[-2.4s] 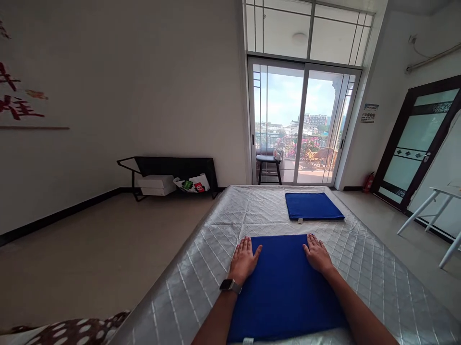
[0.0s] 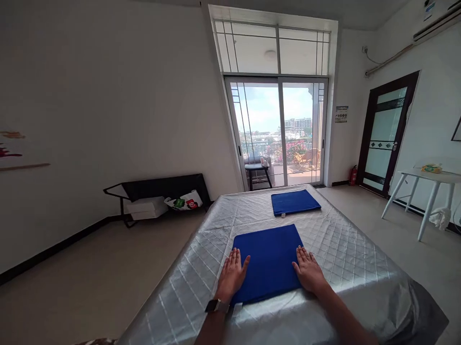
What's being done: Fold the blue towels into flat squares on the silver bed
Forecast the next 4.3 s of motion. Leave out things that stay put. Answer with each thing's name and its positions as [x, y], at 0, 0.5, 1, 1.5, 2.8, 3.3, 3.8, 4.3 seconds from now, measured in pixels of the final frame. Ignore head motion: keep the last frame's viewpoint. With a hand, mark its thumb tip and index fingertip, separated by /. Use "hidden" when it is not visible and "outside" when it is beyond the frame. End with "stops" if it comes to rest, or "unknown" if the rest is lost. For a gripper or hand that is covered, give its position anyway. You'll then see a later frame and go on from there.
left hand: [249, 258]/[241, 250] [295, 262]/[288, 250] [240, 299]/[239, 281] [244, 299]/[246, 298] [227, 305]/[232, 307] [224, 305]/[227, 304] stops
right hand: [293, 261]/[296, 247] [295, 264]/[294, 250] [293, 262]/[295, 249] [295, 284]/[291, 285] [317, 284]/[307, 283] [316, 278]/[311, 282] [314, 270]/[309, 273] [311, 265]/[308, 269]

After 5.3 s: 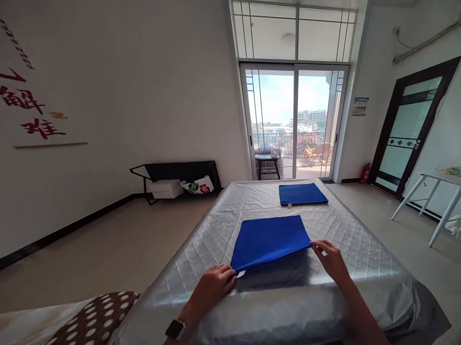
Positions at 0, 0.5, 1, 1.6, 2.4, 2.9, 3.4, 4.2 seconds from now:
folded blue towel: [271, 241] [278, 245] [290, 279] [305, 329] [312, 323] [299, 178] [300, 182] [300, 196]
left hand: [234, 273]/[235, 277] [225, 259]/[233, 250] unknown
right hand: [313, 244]/[307, 244] [334, 242]/[328, 237] [398, 257]/[384, 252] [407, 277]/[384, 264] [430, 275]/[406, 257] [334, 149]/[332, 153] [327, 184]/[323, 184] [324, 198]/[324, 202]

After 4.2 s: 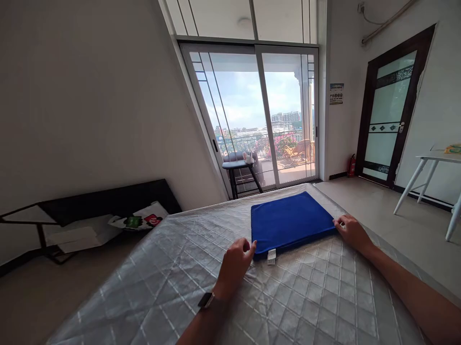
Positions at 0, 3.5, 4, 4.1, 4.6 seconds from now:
folded blue towel: [292, 228] hidden outside outside hidden
right hand: [334, 220]/[334, 226] [286, 210]/[277, 190] outside outside outside

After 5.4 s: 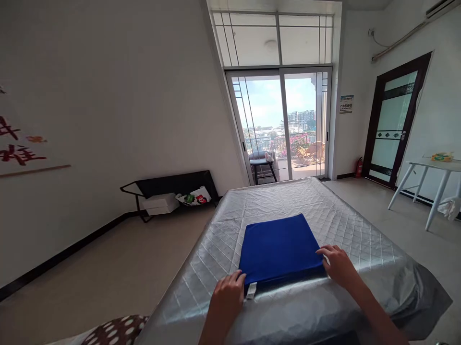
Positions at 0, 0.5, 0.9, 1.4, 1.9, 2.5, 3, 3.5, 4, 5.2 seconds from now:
left hand: [240, 279]/[249, 274] [295, 255]/[292, 244] [249, 272]/[244, 260] [240, 274]/[238, 276] [242, 276]/[241, 286] [274, 244]/[275, 244] [279, 235]/[274, 228] [259, 240]/[250, 234] [282, 228]/[276, 223] [258, 229]/[251, 226]
right hand: [322, 256]/[312, 251] [303, 252]/[303, 240] [305, 254]/[304, 242] [324, 268]/[314, 259] [324, 262]/[315, 262] [301, 226]/[299, 218] [296, 230]/[297, 222] [294, 221]/[295, 214] stops

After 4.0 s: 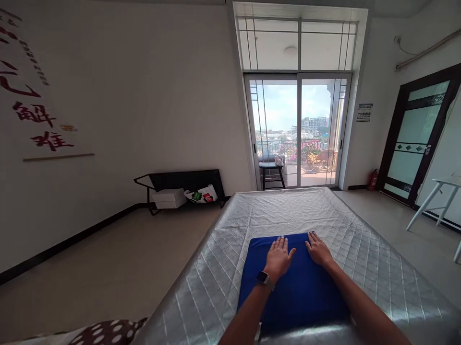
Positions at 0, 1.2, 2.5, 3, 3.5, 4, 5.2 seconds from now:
left hand: [292, 247]/[285, 238] [264, 243]/[256, 238] [263, 244]/[255, 238] [265, 240]/[257, 234] [299, 246]/[296, 235] [266, 246]/[257, 239] [294, 243]/[286, 234]

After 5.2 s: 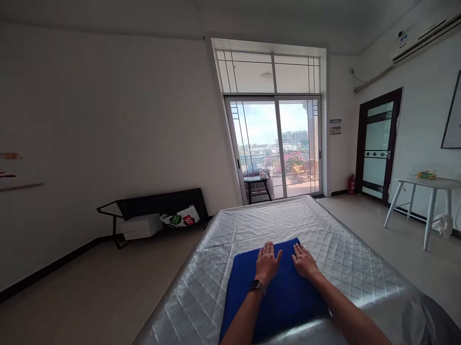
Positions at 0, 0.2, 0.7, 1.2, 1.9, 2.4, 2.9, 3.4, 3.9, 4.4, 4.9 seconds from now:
left hand: [278, 251]/[271, 243] [296, 258]/[291, 247] [248, 269]/[238, 264] [249, 269]/[241, 261] [288, 279]/[280, 268] [270, 302]/[265, 285] [301, 283]/[294, 270] [262, 304]/[255, 288] [250, 318]/[242, 299] [255, 314]/[246, 296] [291, 272]/[283, 261]
right hand: [293, 254]/[293, 244] [293, 256]/[292, 245] [293, 254]/[294, 244] [297, 270]/[298, 257] [297, 270]/[297, 256] [305, 288]/[303, 270] [305, 291]/[302, 272] [304, 291]/[304, 272] [302, 283]/[303, 268] [296, 271]/[297, 258] [297, 272]/[298, 258]

